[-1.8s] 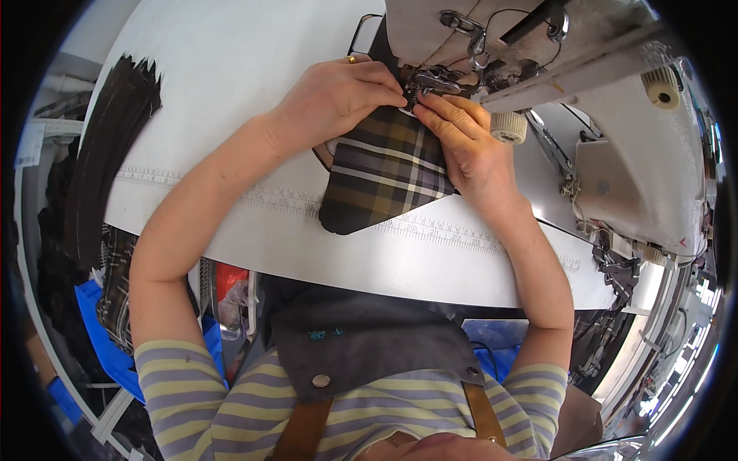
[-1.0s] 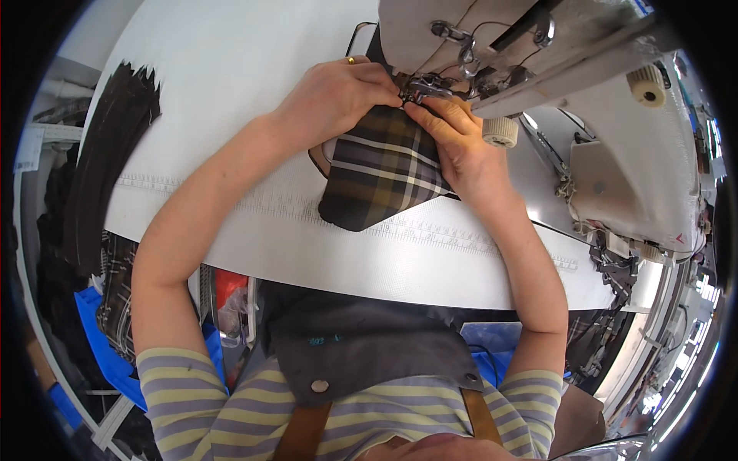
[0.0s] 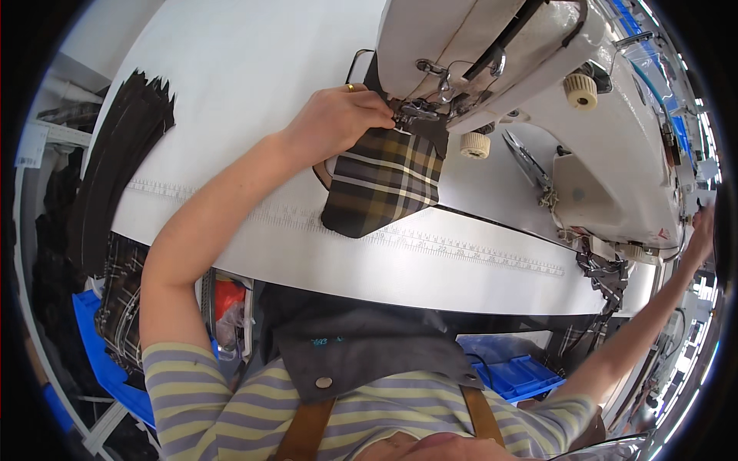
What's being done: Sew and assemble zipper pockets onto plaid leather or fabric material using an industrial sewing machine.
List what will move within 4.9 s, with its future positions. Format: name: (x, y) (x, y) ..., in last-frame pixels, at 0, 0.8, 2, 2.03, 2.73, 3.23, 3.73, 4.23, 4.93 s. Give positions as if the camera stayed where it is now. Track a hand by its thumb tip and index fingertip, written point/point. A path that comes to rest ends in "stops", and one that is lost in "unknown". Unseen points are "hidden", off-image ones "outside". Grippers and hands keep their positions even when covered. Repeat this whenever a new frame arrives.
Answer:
plaid and dark fabric zipper panel: (386, 161) (385, 162) (341, 100) (324, 105) (290, 234) (286, 238) (275, 242) (236, 244) (378, 291)
metal thread snips: (526, 160) (526, 160) (541, 151) (541, 151) (393, 248) (375, 255) (414, 208) (480, 229) (480, 229)
left hand: (368, 120)/(387, 120) (376, 116)/(386, 118) (366, 134)/(372, 123) (370, 137)/(375, 125) (313, 301)/(313, 295) (319, 306)/(314, 299) (331, 325)/(330, 318) (225, 251)/(241, 221) (363, 297)/(366, 270)
right hand: (661, 254)/(677, 246) (677, 256)/(672, 243) (539, 166)/(544, 154) (539, 166)/(545, 155) (413, 250)/(417, 231) (396, 263)/(393, 243) (418, 221)/(422, 198) (357, 279)/(328, 253) (417, 291)/(551, 205)

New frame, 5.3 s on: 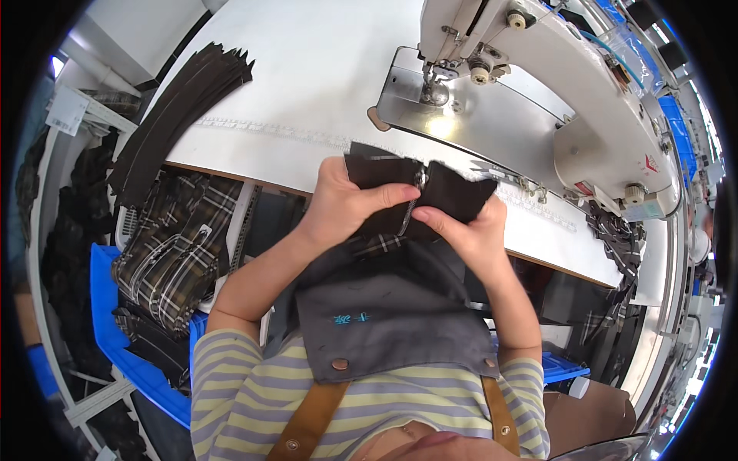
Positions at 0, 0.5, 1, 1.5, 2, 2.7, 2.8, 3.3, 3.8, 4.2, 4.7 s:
plaid and dark fabric zipper panel: (417, 194) (411, 220) (410, 226) (408, 227) (407, 235) (411, 227) (411, 226) (413, 227) (411, 230) (408, 235) (370, 161)
left hand: (408, 195)/(410, 177) (375, 238)/(381, 233) (366, 246)/(383, 246) (361, 245)/(379, 237) (369, 243)/(379, 248) (392, 200)/(396, 190) (395, 199)/(398, 189) (403, 194)/(398, 190) (409, 189)/(406, 186) (403, 204)/(400, 199) (310, 56)/(317, 56)
right hand: (416, 217)/(421, 193) (422, 235)/(409, 211) (431, 242)/(412, 212) (433, 250)/(416, 221) (432, 255)/(422, 234) (419, 219)/(419, 223) (421, 214)/(418, 215) (410, 213)/(408, 202) (406, 207)/(410, 213) (400, 214)/(410, 221) (417, 225)/(413, 217)

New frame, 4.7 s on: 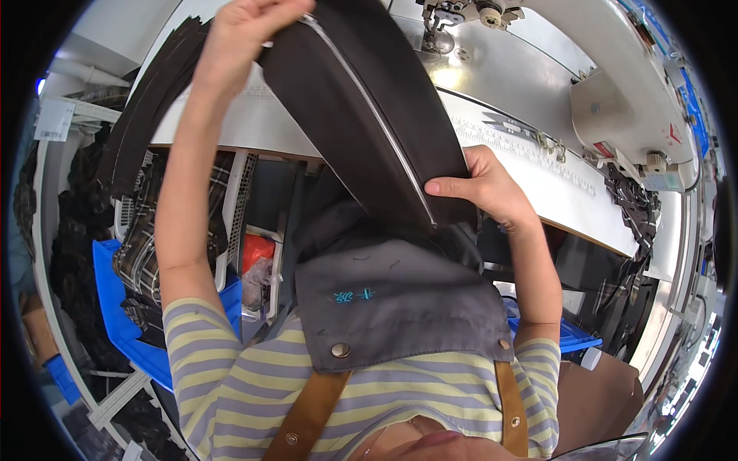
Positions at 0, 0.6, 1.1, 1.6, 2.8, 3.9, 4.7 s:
plaid and dark fabric zipper panel: (369, 115) (359, 121) (368, 132) (362, 117) (372, 82) (308, 93) (361, 72)
left hand: (292, 9)/(300, 8) (267, 15)/(269, 9) (362, 128)/(370, 80) (337, 110)/(357, 92) (392, 104)/(392, 81) outside (342, 97)/(351, 80)
right hand: (426, 185)/(421, 176) (437, 192)/(429, 177) (415, 97)/(412, 88) (391, 147)/(384, 118) (411, 67)/(404, 59) (327, 113)/(317, 100) (365, 107)/(360, 89)

